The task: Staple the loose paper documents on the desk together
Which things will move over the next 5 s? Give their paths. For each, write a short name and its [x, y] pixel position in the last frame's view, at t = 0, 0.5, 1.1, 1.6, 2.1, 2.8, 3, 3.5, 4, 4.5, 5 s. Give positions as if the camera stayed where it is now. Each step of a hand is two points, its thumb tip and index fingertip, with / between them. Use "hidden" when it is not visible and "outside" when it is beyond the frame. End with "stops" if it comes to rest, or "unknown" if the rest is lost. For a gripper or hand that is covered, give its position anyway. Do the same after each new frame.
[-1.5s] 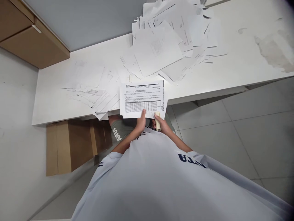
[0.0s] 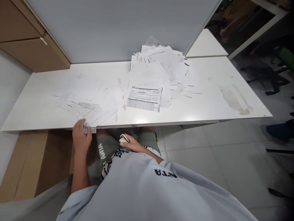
cream stapler: [124, 139] [127, 141] [127, 138] [133, 138] [134, 143] [139, 146] [141, 146] [136, 144] [136, 140] [164, 77] [155, 95]
white sheets with faint box outline: hidden [92, 110] [92, 103] [87, 95] [120, 126] [121, 135] [122, 134] [124, 135] [128, 128] [168, 60] [159, 64]
left hand: [90, 127]/[87, 118] [95, 118]/[89, 111] [80, 111]/[81, 106] [67, 104]/[69, 99] [110, 137]/[114, 132] [102, 145]/[109, 142] [103, 143]/[110, 141] [106, 142]/[112, 143] [102, 140]/[98, 132] [114, 141]/[115, 138] [113, 142]/[116, 140]
right hand: [120, 144]/[124, 142] [122, 146]/[126, 144] [123, 143]/[127, 141] [129, 142]/[132, 140] [129, 141]/[129, 138] [131, 146]/[129, 146] [134, 149]/[131, 148] [129, 144]/[127, 141] [131, 138]/[132, 138] [167, 67]/[164, 73] [155, 85]/[153, 91]

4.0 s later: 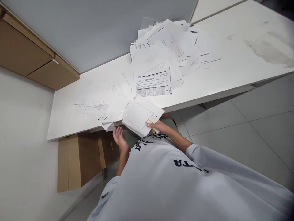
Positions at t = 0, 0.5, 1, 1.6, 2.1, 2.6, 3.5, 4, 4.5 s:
cream stapler: [153, 126] [168, 54] [163, 77] [148, 127] [149, 127] [147, 128] [157, 127] [153, 123] [151, 127]
white sheets with faint box outline: [142, 115] [168, 32] [158, 41] stops
white paper sheets: hidden hidden hidden hidden [91, 101] [93, 93] [137, 115] stops
left hand: [121, 134]/[116, 127] [132, 133]/[132, 131] [131, 135]/[133, 132] [96, 103]/[91, 98] [94, 100]/[90, 100] [90, 99]/[89, 95] [122, 117]/[128, 111] [118, 123]/[114, 123] [127, 120]/[131, 122]
right hand: [147, 125]/[148, 126] [169, 42]/[167, 49] [159, 66]/[159, 73] [142, 124]/[146, 124] [144, 123]/[146, 123] [142, 123]/[145, 124] [149, 124]/[149, 127] [145, 119]/[147, 122] [142, 122]/[146, 126]

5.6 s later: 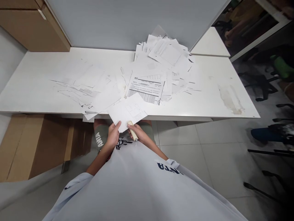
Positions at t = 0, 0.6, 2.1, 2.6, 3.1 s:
cream stapler: [133, 131] [134, 130] [182, 135] [149, 129] [70, 144]
white paper sheets: [128, 112] [130, 113] [171, 38] [164, 53] [164, 53]
left hand: [121, 120]/[122, 119] [116, 118]/[120, 121] [166, 32]/[163, 38] [149, 114]/[146, 98] [69, 143]/[72, 133]
right hand: [126, 125]/[130, 129] [129, 123]/[130, 129] [183, 126]/[177, 130] [153, 124]/[148, 121] [75, 103]/[76, 95]

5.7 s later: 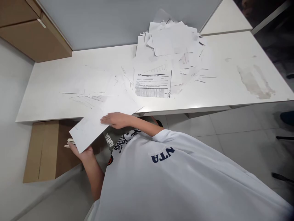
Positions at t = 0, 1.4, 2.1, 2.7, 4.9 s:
cream stapler: [70, 144] [70, 145] [47, 154] [114, 110] [124, 125]
white paper sheets: [92, 128] [96, 134] [89, 137] [152, 110] [132, 135]
left hand: [69, 142]/[77, 135] [87, 142]/[78, 139] [76, 149]/[53, 142] [128, 112]/[115, 99] [129, 129]/[124, 120]

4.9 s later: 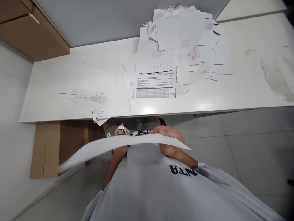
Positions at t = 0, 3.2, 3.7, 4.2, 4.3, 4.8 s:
cream stapler: [122, 131] [118, 151] [117, 148] [122, 143] [123, 142] [107, 146]
white paper sheets: [129, 145] [131, 151] [129, 146] [151, 122] [181, 75] [181, 36]
left hand: [127, 136]/[123, 125] [123, 159]/[122, 145] [124, 153]/[120, 144] unknown
right hand: [163, 140]/[160, 136] [160, 149]/[147, 148] [159, 143]/[149, 145] [177, 111]/[168, 112] [194, 72]/[182, 84] [201, 26]/[204, 28]

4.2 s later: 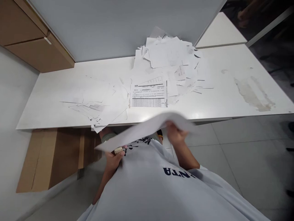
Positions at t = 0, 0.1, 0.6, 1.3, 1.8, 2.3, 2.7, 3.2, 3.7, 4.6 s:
cream stapler: [119, 149] [120, 148] [105, 153] [108, 158] [103, 165] [98, 148] [107, 112] [111, 113] [137, 140] [132, 134]
white paper sheets: [146, 129] [170, 89] [170, 58] stops
white paper sheets: hidden hidden hidden [102, 100] [98, 93] [111, 78] [126, 101] [134, 108] [113, 131] [119, 138]
right hand: [166, 118]/[160, 120] [179, 88]/[171, 96] [183, 54]/[186, 55] [90, 94]/[95, 89] [104, 84]/[105, 85] [123, 67]/[123, 64] [148, 98]/[145, 97] [152, 113]/[152, 110] [161, 133]/[161, 132] [154, 143]/[154, 142]

